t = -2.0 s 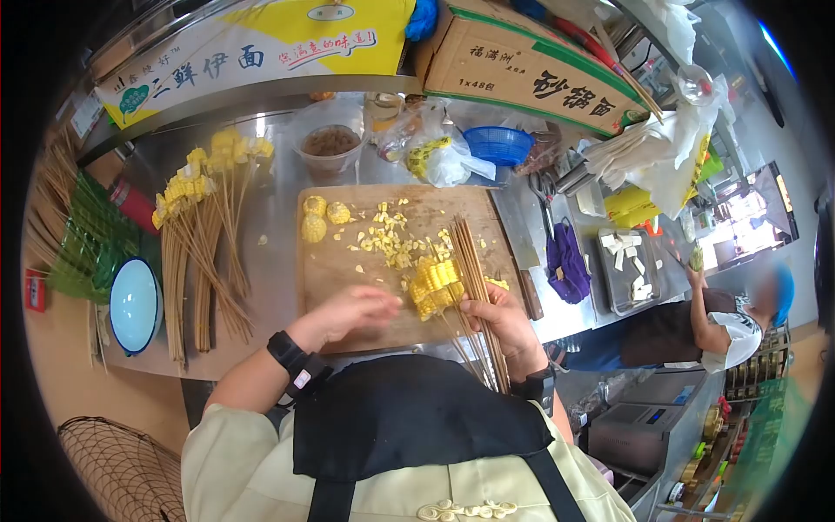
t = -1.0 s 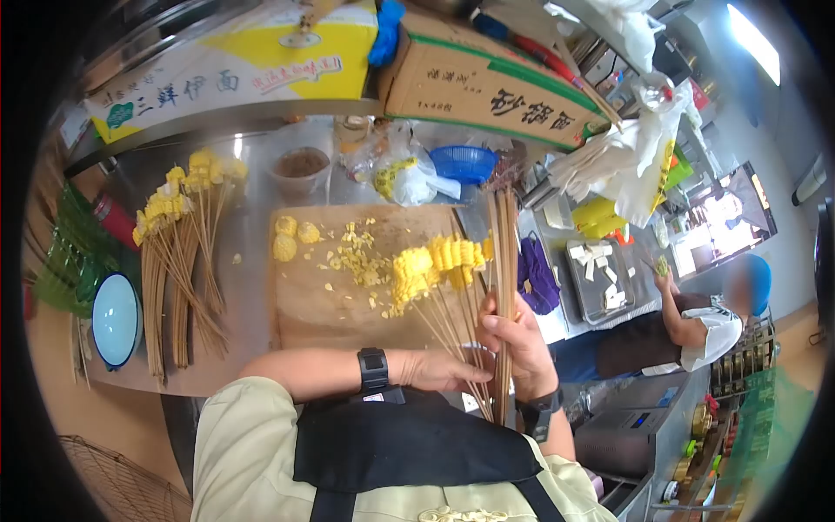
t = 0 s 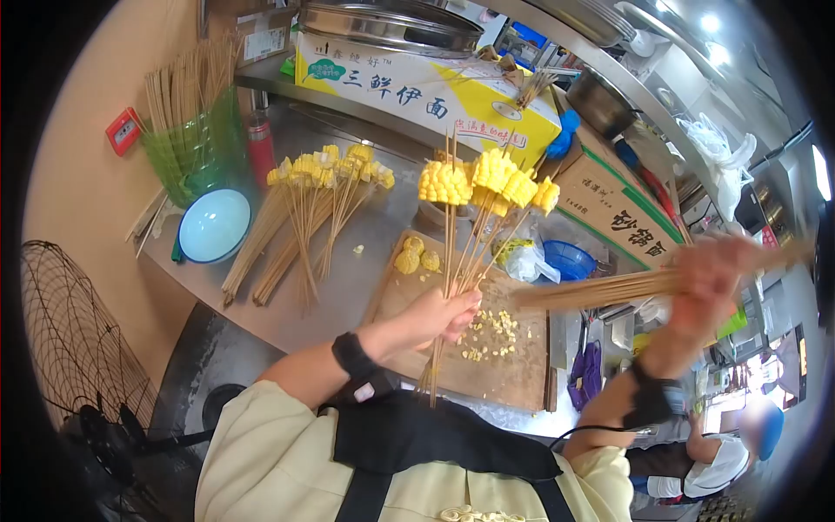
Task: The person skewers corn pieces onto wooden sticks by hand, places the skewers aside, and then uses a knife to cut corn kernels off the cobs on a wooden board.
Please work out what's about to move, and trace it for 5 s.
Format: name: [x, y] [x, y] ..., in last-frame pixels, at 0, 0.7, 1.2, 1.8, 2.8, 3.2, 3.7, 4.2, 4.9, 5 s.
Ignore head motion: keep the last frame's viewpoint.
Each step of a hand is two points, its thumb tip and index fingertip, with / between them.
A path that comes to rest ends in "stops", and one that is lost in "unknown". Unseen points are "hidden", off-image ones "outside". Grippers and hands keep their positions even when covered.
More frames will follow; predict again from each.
bunch of corn skewers: [470, 248] [308, 217] [312, 204] stops
bundle of bare wooden skewers: [678, 278] [610, 364] [600, 349] [589, 343] [405, 321] [400, 325] [400, 322] [399, 317] stops
loose corn kernels: [489, 333] [489, 333] [489, 333] [489, 333] [489, 333] [489, 333] [489, 333] [476, 308] [472, 300] [472, 300]
left hand: [480, 295]/[472, 310] [322, 226]/[320, 238] [323, 212]/[321, 207] [399, 263]/[406, 252] [396, 332]/[391, 325] [396, 331]/[393, 325] [394, 329]/[390, 324] stops
right hand: [731, 249]/[728, 237] [619, 346]/[612, 358] [600, 334]/[596, 345] [558, 342]/[556, 344] [538, 417]/[543, 416] [530, 418]/[531, 422] [495, 365]/[492, 364] [510, 317]/[521, 308] [472, 273]/[477, 254] [460, 271]/[460, 251]

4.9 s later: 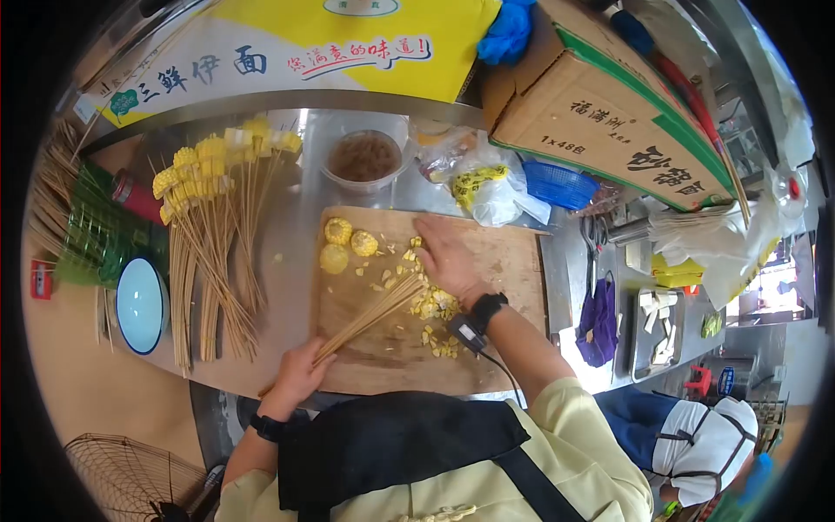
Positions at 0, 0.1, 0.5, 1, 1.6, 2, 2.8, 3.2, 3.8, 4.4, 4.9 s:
bundle of bare wooden skewers: [339, 339] [334, 344] [296, 359] [292, 367] [282, 356] [283, 351] [284, 349] [284, 347] [285, 347] [294, 348] [415, 306]
loose corn kernels: [424, 294] [423, 296] [426, 323] [428, 289] [430, 296] [426, 316] [419, 319] [443, 304] [442, 314] stops
small corn cob fragment: hidden hidden hidden hidden hidden hidden hidden hidden hidden [458, 316] [441, 333]
left hand: [335, 358]/[326, 352] [331, 365]/[323, 359] [301, 376]/[296, 377] [300, 376]/[295, 373] [293, 367]/[293, 370] [294, 365]/[293, 368] [296, 364]/[295, 366] [296, 363]/[296, 366] [296, 363]/[294, 366] [307, 372]/[306, 371] [430, 330]/[429, 324]
right hand: [420, 251]/[421, 222] [401, 254]/[395, 225] [388, 309]/[377, 291] [398, 332]/[391, 316] [356, 332]/[343, 313] [407, 294]/[402, 269] [415, 339]/[439, 291] [404, 326]/[405, 314] [456, 338]/[476, 313] [459, 323]/[463, 320] [449, 340]/[448, 330]

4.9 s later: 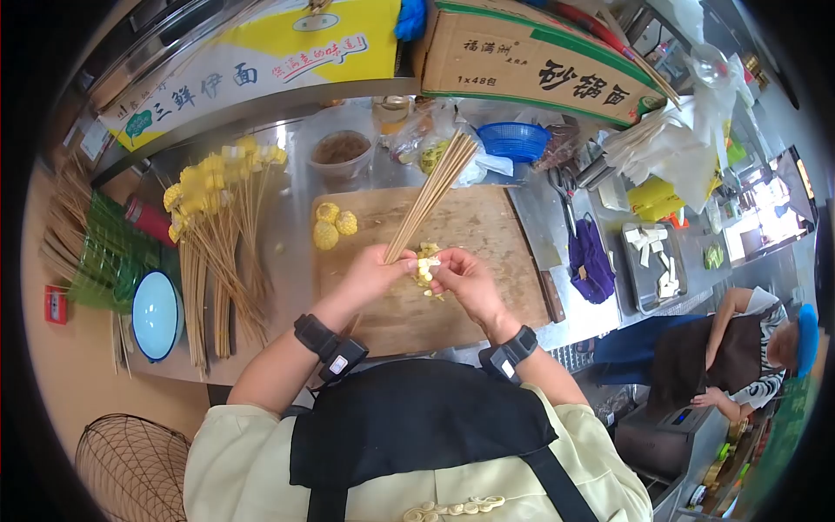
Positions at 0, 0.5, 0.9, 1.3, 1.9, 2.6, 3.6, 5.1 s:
bundle of bare wooden skewers: [398, 244] [406, 227] [410, 231] [411, 225] [430, 228] [429, 246] [403, 326] [399, 349]
small corn cob fragment: [425, 265] [424, 268] [434, 256] [429, 261] [443, 258] hidden hidden hidden
left hand: [414, 262]/[414, 260] [421, 258]/[421, 258] [429, 252]/[426, 251] [429, 255]/[428, 249] [438, 257]/[437, 249] [420, 267]/[419, 257] [440, 338]/[430, 326] [411, 350]/[408, 354]
right hand: [433, 268]/[431, 262] [433, 264]/[428, 264] [439, 253]/[437, 252] [439, 257]/[433, 256] [447, 264]/[451, 264] [466, 261]/[472, 262] [511, 305]/[510, 287] [616, 304]/[616, 300]

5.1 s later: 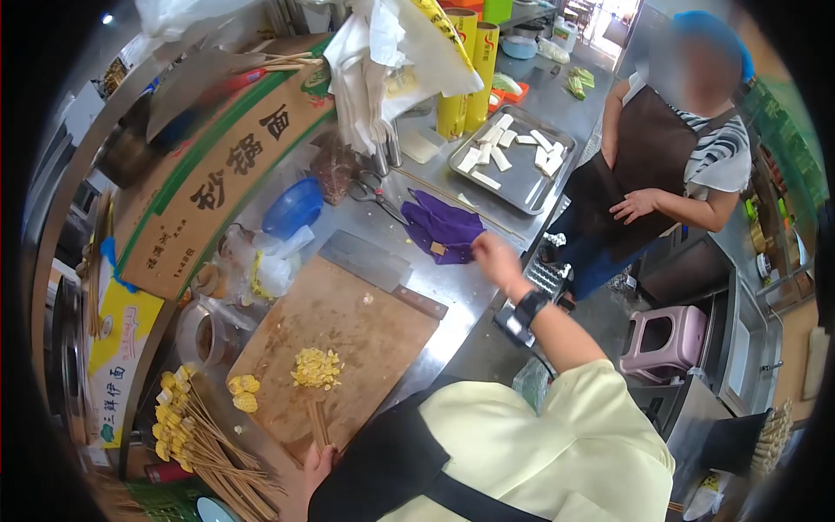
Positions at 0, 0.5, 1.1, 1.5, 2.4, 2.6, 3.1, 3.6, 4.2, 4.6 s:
bundle of bare wooden skewers: [322, 450] [319, 450] [313, 449] [313, 419] [323, 411] [317, 399] [346, 360] [355, 389] [346, 396] [349, 399]
single wooden skewer: [459, 202] [447, 196] [455, 195] [450, 211] [371, 247] [397, 310] [358, 347] hidden hidden hidden
left hand: [329, 446]/[333, 448] [322, 438]/[328, 444] [316, 441]/[323, 444] [319, 411]/[324, 415] [333, 402]/[335, 405] [330, 387]/[330, 385] [361, 347]/[366, 351] [378, 362]/[374, 376] [369, 368]/[356, 362] [367, 394]/[361, 388]
right hand: [478, 252]/[476, 247] [505, 222]/[504, 221] [519, 232]/[518, 231] [514, 276]/[509, 279] [480, 287]/[471, 296] [468, 303]/[466, 307] [385, 300]/[390, 294] [356, 316]/[360, 317] [368, 341]/[363, 336] [375, 367]/[360, 356]

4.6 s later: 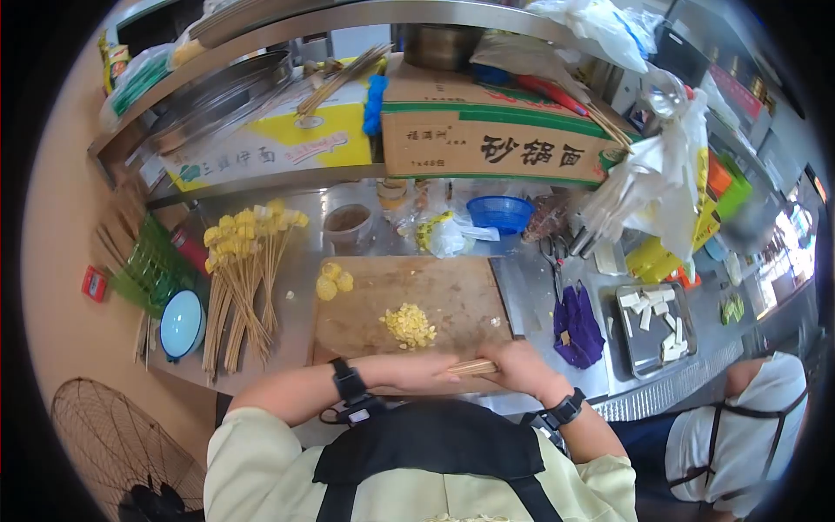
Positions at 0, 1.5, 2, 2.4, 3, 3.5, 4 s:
bundle of bare wooden skewers: [437, 373] [307, 391] [305, 398] [308, 398] [306, 395] [289, 326] [292, 350]
left hand: [459, 383]/[451, 375] [310, 385]/[318, 396] [304, 395]/[316, 404] [308, 394]/[318, 402] [305, 390]/[314, 399] [304, 324]/[305, 318] [310, 329]/[312, 336]
right hand: [482, 371]/[480, 355] [441, 241]/[436, 237] [432, 161]/[434, 158] [434, 161]/[437, 159] [442, 177]/[441, 178] [346, 279]/[342, 285] [342, 288]/[334, 295]

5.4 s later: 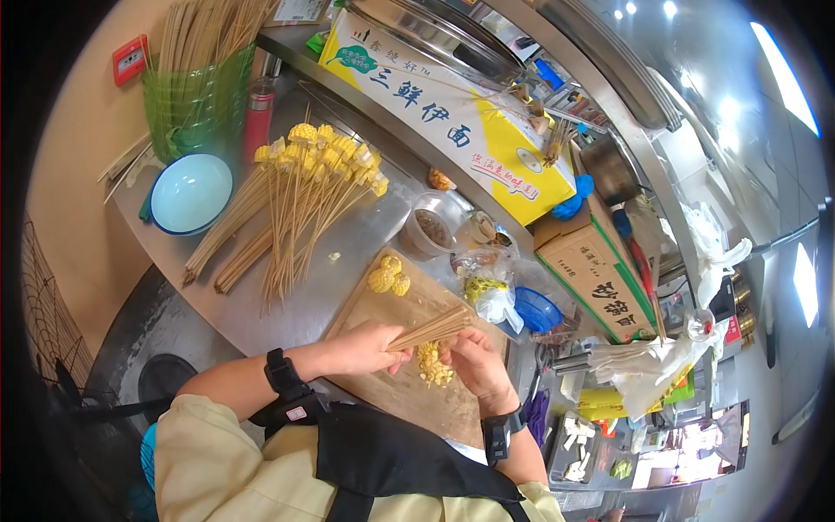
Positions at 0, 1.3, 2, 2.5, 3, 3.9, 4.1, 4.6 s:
bundle of bare wooden skewers: [372, 352] [388, 315] [400, 336] [396, 349] [392, 360] [427, 344] [421, 342] [377, 342]
thin rubber band: hidden [419, 322] [427, 350] [431, 362] [433, 379] [451, 339] [492, 340] hidden
left hand: [408, 359]/[408, 352] [416, 319]/[419, 318] [422, 351]/[419, 347] [426, 363]/[421, 359] [423, 375]/[422, 360] [461, 352]/[473, 317] [455, 349]/[473, 319] [410, 346]/[441, 333]
right hand: [449, 339]/[443, 338] [427, 321]/[422, 324] [440, 345]/[433, 348] [435, 365]/[429, 369] [443, 391]/[429, 358] [434, 372]/[426, 390] [527, 349]/[519, 365] [475, 396]/[470, 381]

